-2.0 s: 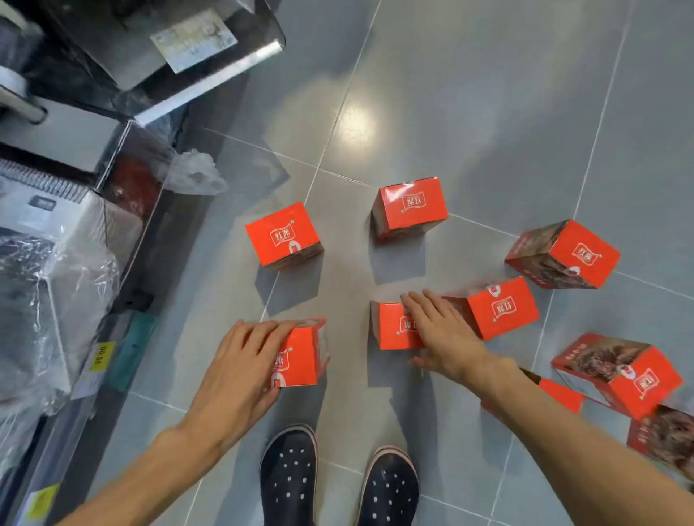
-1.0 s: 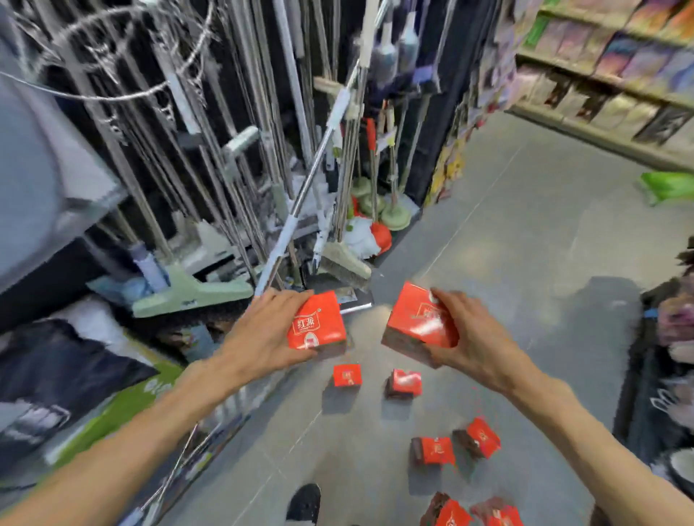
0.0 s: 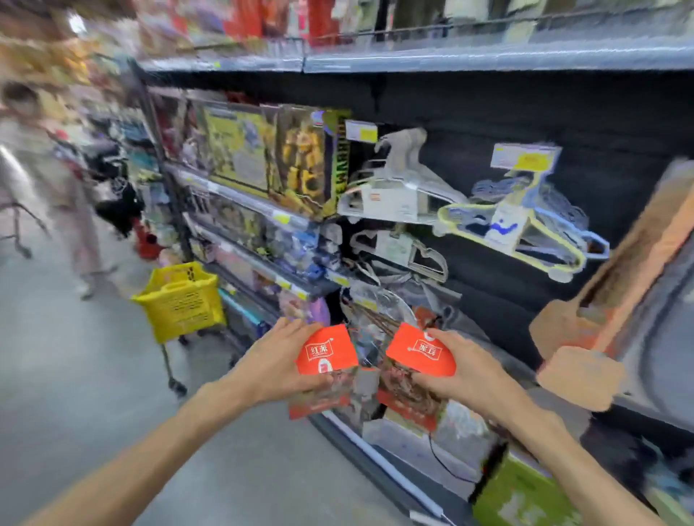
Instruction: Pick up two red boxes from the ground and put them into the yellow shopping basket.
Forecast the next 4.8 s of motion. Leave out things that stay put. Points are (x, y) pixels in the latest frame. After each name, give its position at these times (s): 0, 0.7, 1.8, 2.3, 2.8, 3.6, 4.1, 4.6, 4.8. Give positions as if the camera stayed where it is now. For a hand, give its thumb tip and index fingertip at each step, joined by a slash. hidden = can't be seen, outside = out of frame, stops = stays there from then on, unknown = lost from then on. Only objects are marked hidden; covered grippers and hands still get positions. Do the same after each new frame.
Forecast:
red box: (323, 369) (54, 297) (49, 204) (118, 203) (167, 243) (184, 269) (186, 277) stops
red box: (416, 374) (144, 268) (89, 198) (137, 201) (158, 225) (175, 268) (184, 273) (189, 281) (190, 282)
left hand: (334, 381)/(322, 323) (63, 289)/(37, 265) (50, 202)/(50, 191) (116, 200)/(132, 198) (156, 246)/(172, 241) (176, 271)/(192, 266) (178, 279)/(193, 272) stops
right hand: (413, 380)/(424, 333) (132, 260)/(143, 238) (81, 194)/(97, 188) (134, 202)/(154, 198) (152, 227)/(175, 233) (168, 271)/(186, 272) (179, 279)/(196, 276) (183, 288)/(200, 281) (183, 289)/(200, 283)

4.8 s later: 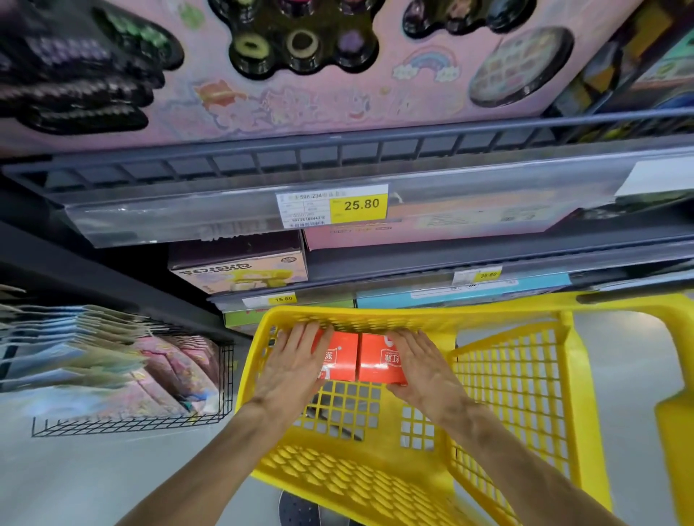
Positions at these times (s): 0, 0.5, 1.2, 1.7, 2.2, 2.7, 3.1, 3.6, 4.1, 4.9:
red box: (338, 357) (351, 375) hidden hidden hidden hidden hidden hidden hidden hidden
red box: (382, 358) (406, 369) stops
left hand: (321, 377)/(326, 322) (364, 395)/(373, 332) unknown
right hand: (384, 385)/(388, 329) (434, 395)/(443, 334) unknown

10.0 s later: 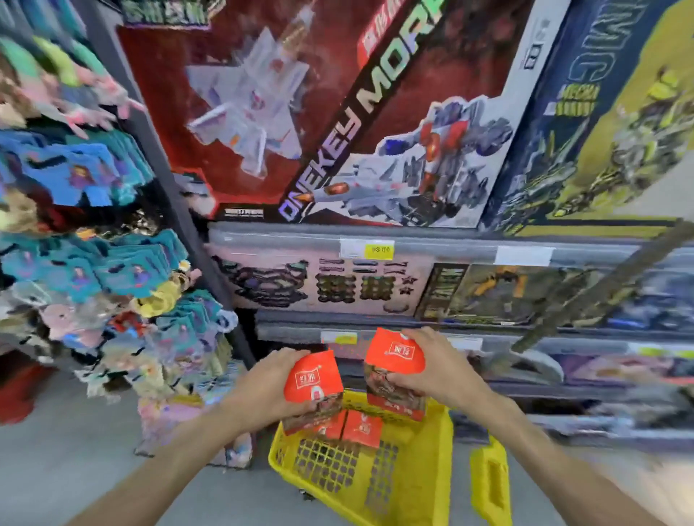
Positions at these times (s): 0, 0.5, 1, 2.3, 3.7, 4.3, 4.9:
red box: (312, 390) (327, 412) (332, 428) (333, 450) hidden hidden hidden
red box: (395, 372) (389, 414) (390, 428) (391, 436) hidden hidden hidden
left hand: (319, 407)/(311, 351) (328, 430)/(327, 387) (331, 449)/(332, 408) (325, 471)/(337, 432) (537, 481)/(566, 420) outside outside
right hand: (387, 378)/(403, 330) (378, 428)/(396, 396) (390, 444)/(398, 414) (393, 459)/(398, 420) outside/(669, 473) unknown

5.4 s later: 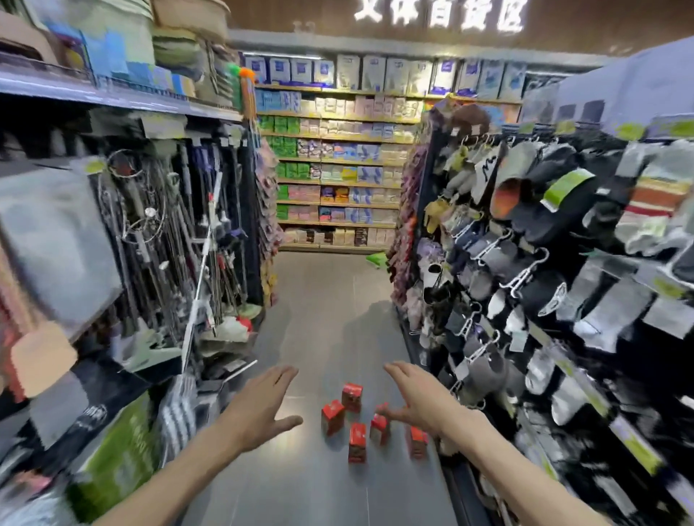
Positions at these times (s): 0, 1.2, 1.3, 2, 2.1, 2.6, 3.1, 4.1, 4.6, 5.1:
red box: (332, 416) (332, 416) (332, 416) (332, 405) (328, 401) (315, 407) (298, 348) (212, 256) (148, 413) hidden
red box: (351, 397) (351, 397) (351, 397) (351, 397) (351, 397) (348, 393) (329, 337) (254, 233) (161, 329) hidden
left hand: (303, 418)/(296, 367) (336, 360)/(328, 350) (338, 374)/(330, 363) (331, 405)/(326, 393) (328, 399)/(324, 387) (318, 405)/(312, 394) (302, 345)/(294, 336) (229, 243)/(196, 233) (182, 361)/(95, 386) unknown
right hand: (373, 408)/(386, 362) (357, 337)/(358, 328) (356, 348)/(356, 339) (354, 378)/(353, 369) (351, 380)/(351, 369) (346, 392)/(351, 384) (329, 332)/(330, 325) (262, 225)/(253, 213) (188, 304)/(135, 299) unknown

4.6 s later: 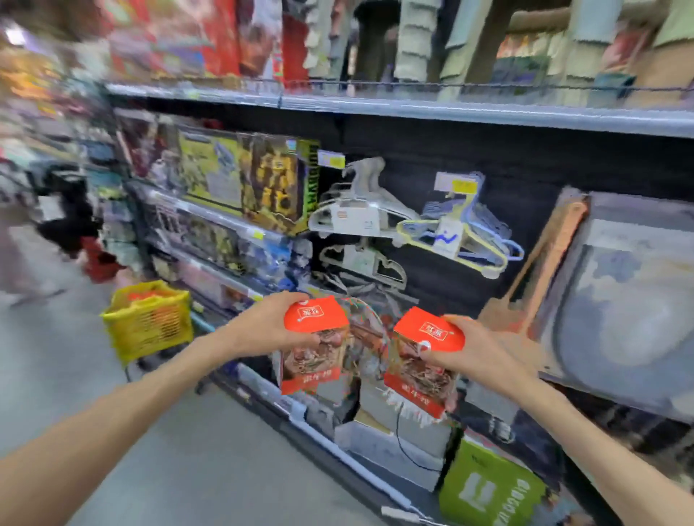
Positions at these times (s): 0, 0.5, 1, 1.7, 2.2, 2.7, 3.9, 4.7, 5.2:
red box: (314, 343) (28, 311) outside outside (67, 213) (121, 247) (132, 299) (138, 310) (138, 311)
red box: (423, 360) (144, 286) (52, 236) (30, 196) (94, 211) (126, 239) (135, 271) (137, 297) (141, 313)
left hand: (324, 341)/(317, 298) (33, 298)/(21, 275) outside outside (64, 208)/(76, 202) (109, 243)/(130, 244) (122, 297)/(141, 294) (127, 309)/(145, 303) (126, 311)/(145, 304)
right hand: (417, 355)/(437, 323) (130, 278)/(155, 259) (41, 229)/(55, 219) (16, 187)/(45, 189) (87, 205)/(107, 205) (121, 233)/(140, 237) (127, 267)/(149, 271) (126, 301)/(148, 293) (135, 318)/(152, 309)

